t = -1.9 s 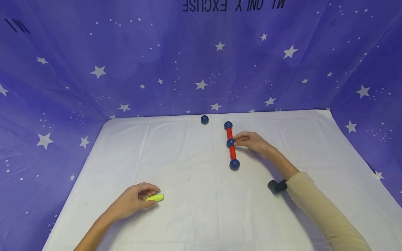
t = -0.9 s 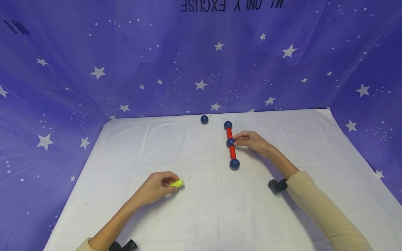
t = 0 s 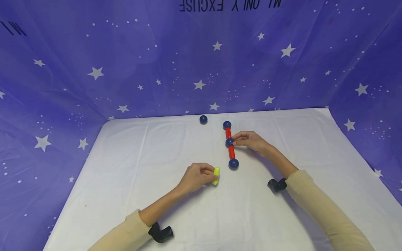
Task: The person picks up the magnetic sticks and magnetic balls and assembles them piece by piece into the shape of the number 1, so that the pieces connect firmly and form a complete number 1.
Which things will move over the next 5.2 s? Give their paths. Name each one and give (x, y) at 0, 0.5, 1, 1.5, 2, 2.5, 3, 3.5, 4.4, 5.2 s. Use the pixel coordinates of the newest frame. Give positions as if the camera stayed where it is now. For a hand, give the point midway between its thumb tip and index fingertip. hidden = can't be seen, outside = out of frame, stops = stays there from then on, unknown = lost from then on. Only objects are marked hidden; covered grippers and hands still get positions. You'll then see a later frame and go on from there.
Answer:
yellow-green magnetic stick: (216, 176) (229, 178) (235, 179) (236, 178) stops
left hand: (216, 176) (229, 178) (235, 180) (236, 179) stops

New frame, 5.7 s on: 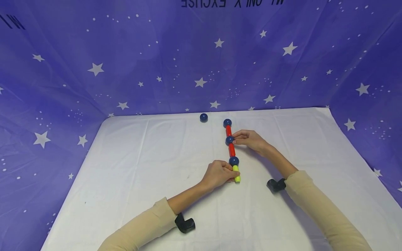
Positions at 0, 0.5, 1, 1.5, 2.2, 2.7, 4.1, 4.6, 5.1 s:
dark blue magnetic ball: (203, 117) (203, 117) (203, 117) (203, 117) (203, 117) (204, 118) (213, 139) (216, 150) (222, 159)
left hand: (236, 175) (232, 171) (217, 143) (203, 122) (202, 116) (204, 117) (213, 139) (217, 151) (222, 160)

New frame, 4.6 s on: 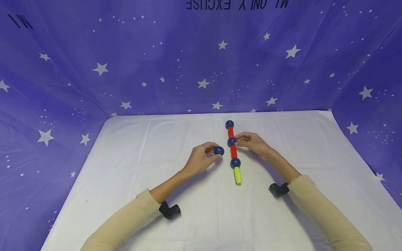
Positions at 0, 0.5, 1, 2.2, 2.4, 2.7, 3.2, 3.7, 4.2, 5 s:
dark blue magnetic ball: (219, 151) (224, 160) (224, 163) (229, 173) (230, 175) (232, 179) (232, 181) (234, 182) (237, 185) (239, 188)
left hand: (219, 152) (224, 161) (225, 165) (229, 175) (230, 177) (232, 180) (232, 183) (234, 184) (236, 187) (237, 191)
right hand: (234, 142) (236, 141) (238, 149) (237, 162) (237, 162) (237, 164) (238, 166) (240, 174) stops

